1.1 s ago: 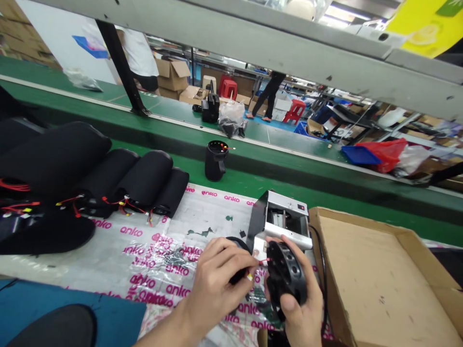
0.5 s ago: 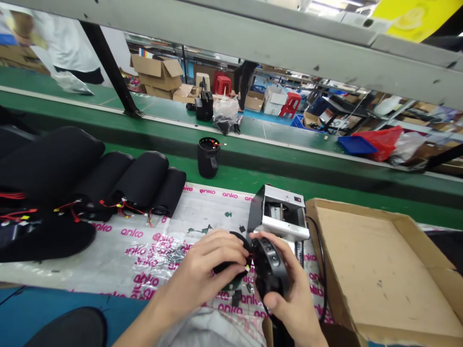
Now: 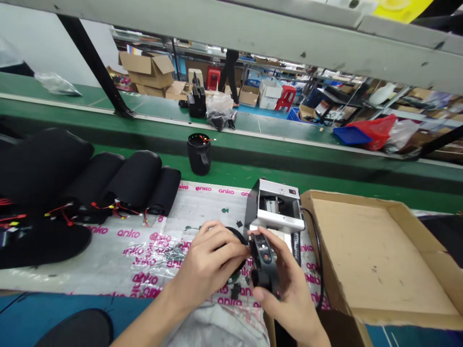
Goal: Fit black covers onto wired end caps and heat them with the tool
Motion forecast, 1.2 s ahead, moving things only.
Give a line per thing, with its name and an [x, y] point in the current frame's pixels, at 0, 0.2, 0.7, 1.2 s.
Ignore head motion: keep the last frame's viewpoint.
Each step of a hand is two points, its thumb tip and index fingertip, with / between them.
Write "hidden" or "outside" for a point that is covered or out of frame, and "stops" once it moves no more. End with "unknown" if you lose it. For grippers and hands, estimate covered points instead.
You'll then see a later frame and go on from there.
black round end cap with strap: [263, 264] [257, 264] [226, 252] [227, 257]
black cylindrical fabric-covered body with wires: [233, 251] [226, 256] [220, 255] [223, 259]
left hand: [245, 249]/[249, 256] [237, 247]/[241, 250] [205, 237]/[223, 226] [205, 250]/[220, 230]
right hand: [251, 286]/[260, 231] [240, 294]/[254, 230] [226, 275]/[236, 231] [245, 267]/[243, 238]

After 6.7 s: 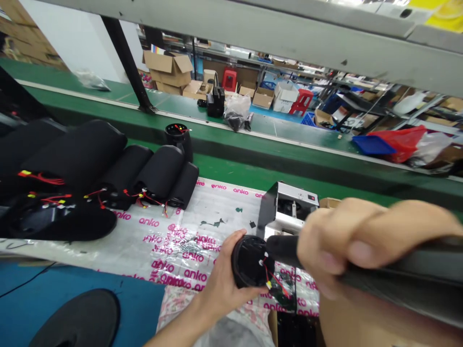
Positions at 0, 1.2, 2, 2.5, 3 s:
black cylindrical fabric-covered body with wires: [245, 264] [234, 262] [239, 262] [234, 265] [234, 267]
black corded handheld tool: [383, 270] [319, 219] [379, 263] [373, 282] [361, 312]
left hand: [266, 297]/[239, 234] [236, 278]/[248, 251] [243, 278]/[238, 263] [250, 287]/[237, 264] [250, 290]/[239, 266]

